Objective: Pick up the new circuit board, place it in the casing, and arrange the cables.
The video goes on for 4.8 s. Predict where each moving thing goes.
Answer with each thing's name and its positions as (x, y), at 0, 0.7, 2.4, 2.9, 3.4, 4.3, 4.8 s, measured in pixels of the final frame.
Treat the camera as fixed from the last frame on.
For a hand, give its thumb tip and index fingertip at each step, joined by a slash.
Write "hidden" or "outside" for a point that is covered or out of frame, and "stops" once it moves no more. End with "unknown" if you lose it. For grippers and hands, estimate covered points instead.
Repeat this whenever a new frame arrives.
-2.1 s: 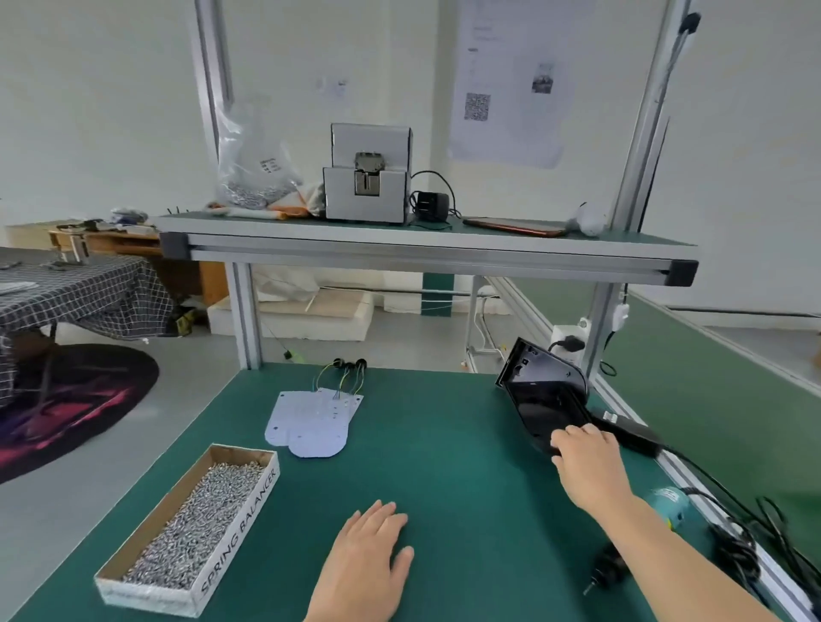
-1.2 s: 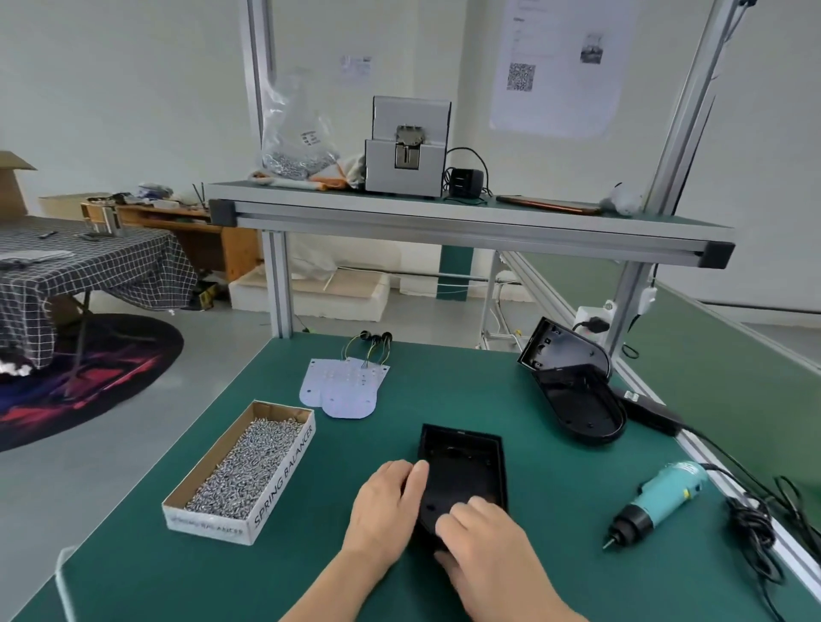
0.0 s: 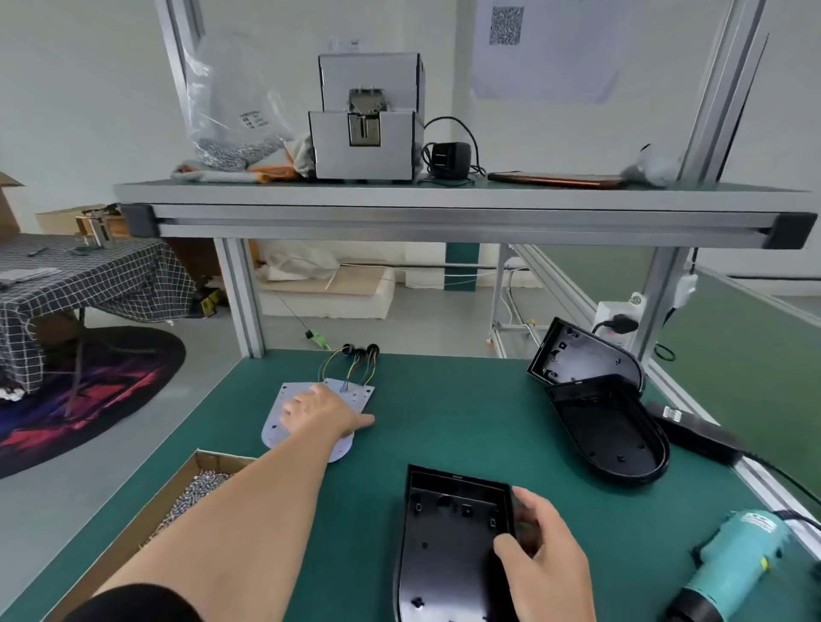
black plastic casing: (455, 551) (465, 568) stops
white LED circuit board with cable: (331, 430) (326, 447) outside outside (285, 549) (413, 603) (421, 596)
left hand: (371, 414)/(310, 395) (349, 431)/(291, 407) outside outside (231, 534)/(221, 602) (399, 544)/(421, 553) (408, 538)/(432, 548)

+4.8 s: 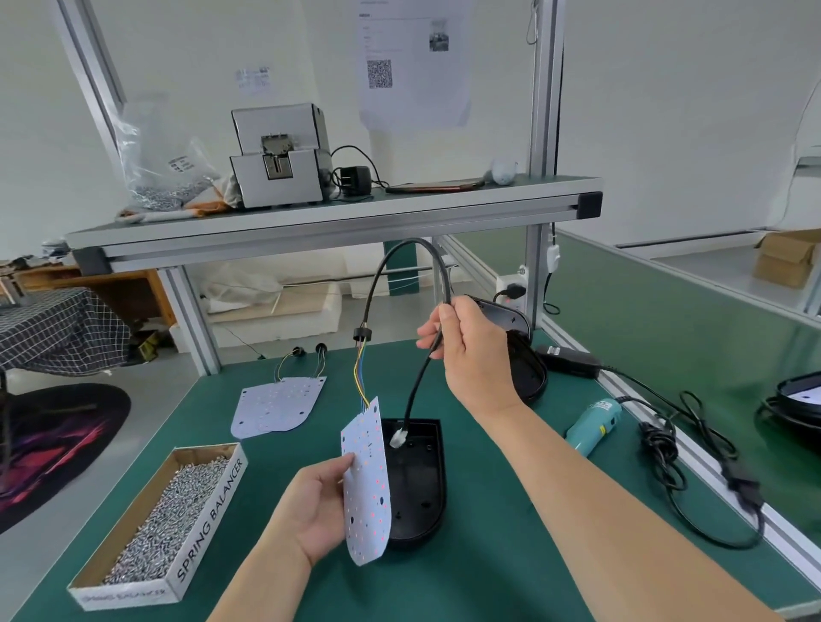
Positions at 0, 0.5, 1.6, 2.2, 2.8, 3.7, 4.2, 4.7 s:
black plastic casing: (410, 480) (417, 471) (357, 442) (341, 458) (380, 459) (394, 437) (410, 448) (408, 457)
white LED circuit board with cable: (366, 482) (371, 488) (295, 471) (289, 487) (318, 505) (370, 503) (379, 512) (373, 506)
left hand: (358, 461)/(376, 464) (361, 457)/(382, 452) (282, 435)/(315, 433) (258, 455)/(287, 424) (296, 459)/(321, 428) (349, 465)/(371, 438) (367, 479)/(393, 454) (362, 477)/(387, 459)
right hand: (448, 307)/(436, 327) (428, 286)/(414, 304) (417, 358)/(405, 408) (489, 418)/(492, 420) (369, 336)/(370, 340) (399, 394)/(405, 361) (409, 396)/(419, 394) (408, 412)/(415, 408)

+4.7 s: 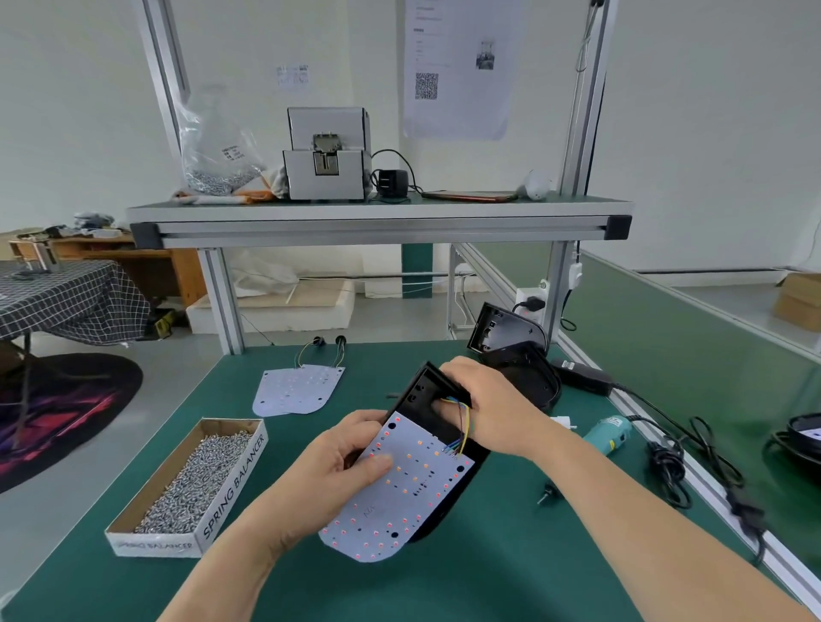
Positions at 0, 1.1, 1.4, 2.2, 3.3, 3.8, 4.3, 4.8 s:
black plastic casing: (430, 445) (431, 451) (430, 452) (396, 470) (387, 480) (399, 502) (401, 508) (398, 513)
white LED circuit board with cable: (395, 486) (402, 500) (405, 491) (397, 444) (387, 480) (399, 504) (399, 510) (395, 512)
left hand: (388, 457)/(412, 444) (396, 464)/(421, 460) (400, 461)/(420, 457) (362, 429)/(363, 386) (359, 426)/(374, 423) (374, 445)/(385, 440) (371, 435)/(387, 441) (379, 444)/(380, 440)
right hand: (431, 404)/(439, 401) (443, 396)/(432, 396) (439, 410)/(435, 402) (436, 406)/(431, 384) (459, 385)/(467, 354) (418, 447)/(435, 453) (422, 444)/(406, 439) (431, 443)/(429, 440)

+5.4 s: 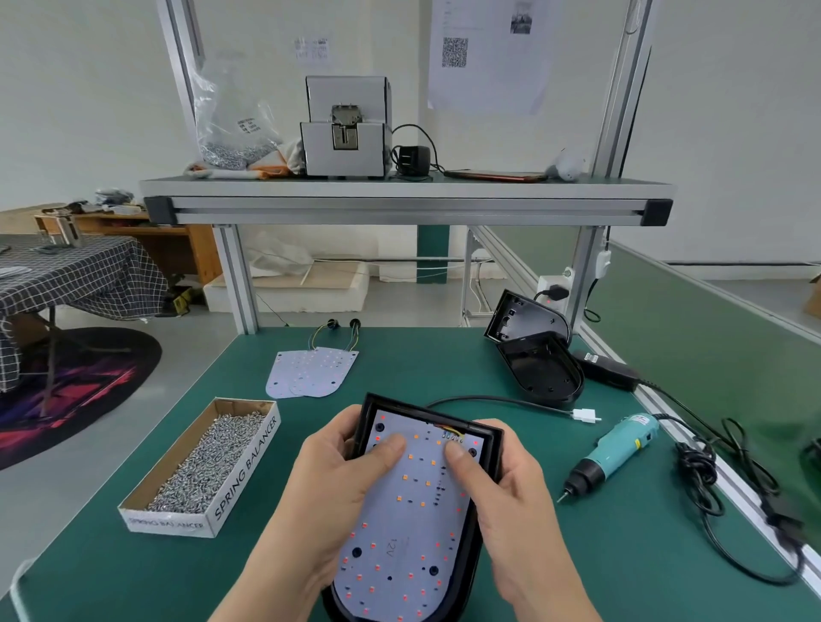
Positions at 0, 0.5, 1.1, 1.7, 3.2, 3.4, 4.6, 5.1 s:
black plastic casing: (410, 516) (410, 490) (402, 533) (375, 523) (370, 495) (377, 497) (331, 449) (337, 452)
white LED circuit board with cable: (409, 516) (407, 489) hidden hidden hidden hidden hidden hidden
left hand: (408, 442)/(406, 423) (410, 430)/(402, 402) (392, 495)/(371, 477) (286, 534)/(327, 473) (363, 434)/(372, 435) (396, 455)/(386, 437) unknown
right hand: (445, 444)/(445, 444) (451, 430)/(449, 411) (421, 477)/(390, 441) (387, 457)/(418, 474) (377, 452)/(363, 448) (387, 427)/(389, 441) (404, 411)/(382, 396) (401, 413)/(398, 391)

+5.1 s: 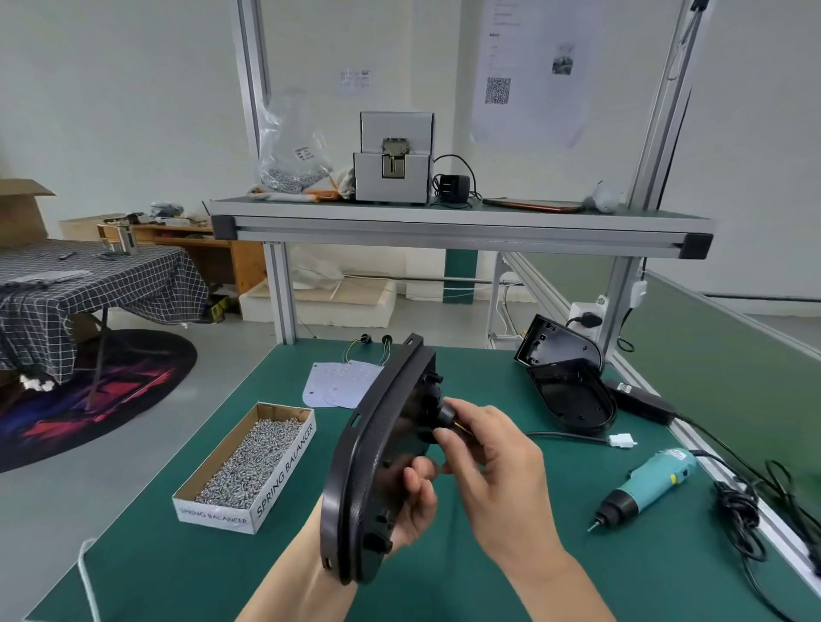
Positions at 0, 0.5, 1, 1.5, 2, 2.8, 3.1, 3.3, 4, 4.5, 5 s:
black plastic casing: (382, 458) (454, 456) (532, 376) (494, 383) (477, 449) (481, 458) (491, 454) stops
white LED circuit board with cable: hidden (453, 456) (536, 362) (495, 370) (476, 445) (480, 456) (494, 451) stops
right hand: (441, 426)/(439, 405) (462, 447)/(447, 404) (490, 457)/(464, 408) (480, 453)/(463, 412) (483, 502)/(487, 496) (473, 499)/(491, 449) stops

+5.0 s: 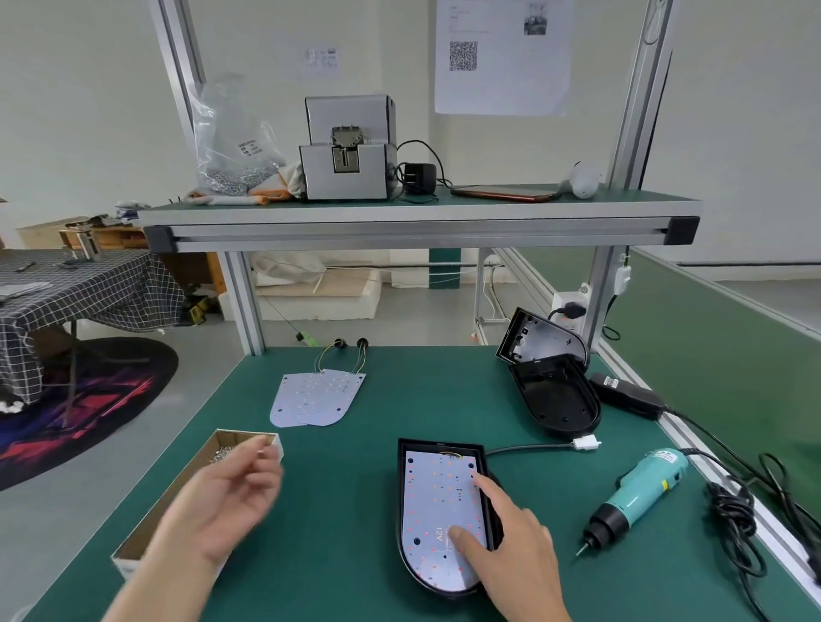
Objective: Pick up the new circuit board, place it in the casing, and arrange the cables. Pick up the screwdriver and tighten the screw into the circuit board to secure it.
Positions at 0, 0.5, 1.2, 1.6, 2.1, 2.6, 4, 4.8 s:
teal electric screwdriver: (638, 496) (638, 496) (636, 497) (649, 490) (631, 478) (622, 447) (625, 446) (623, 438)
left hand: (264, 445)/(268, 440) (437, 472)/(438, 475) (439, 504)/(437, 512) (453, 514)/(457, 517) (465, 511)/(468, 512) (476, 506)/(480, 502) (474, 506)/(474, 498) (470, 506)/(454, 484)
right hand: (450, 523)/(475, 463) (452, 525)/(481, 457) (609, 470)/(650, 470) (622, 477)/(652, 493) (615, 441)/(595, 436) (588, 417)/(597, 419) (584, 414)/(596, 418) (586, 406)/(598, 410)

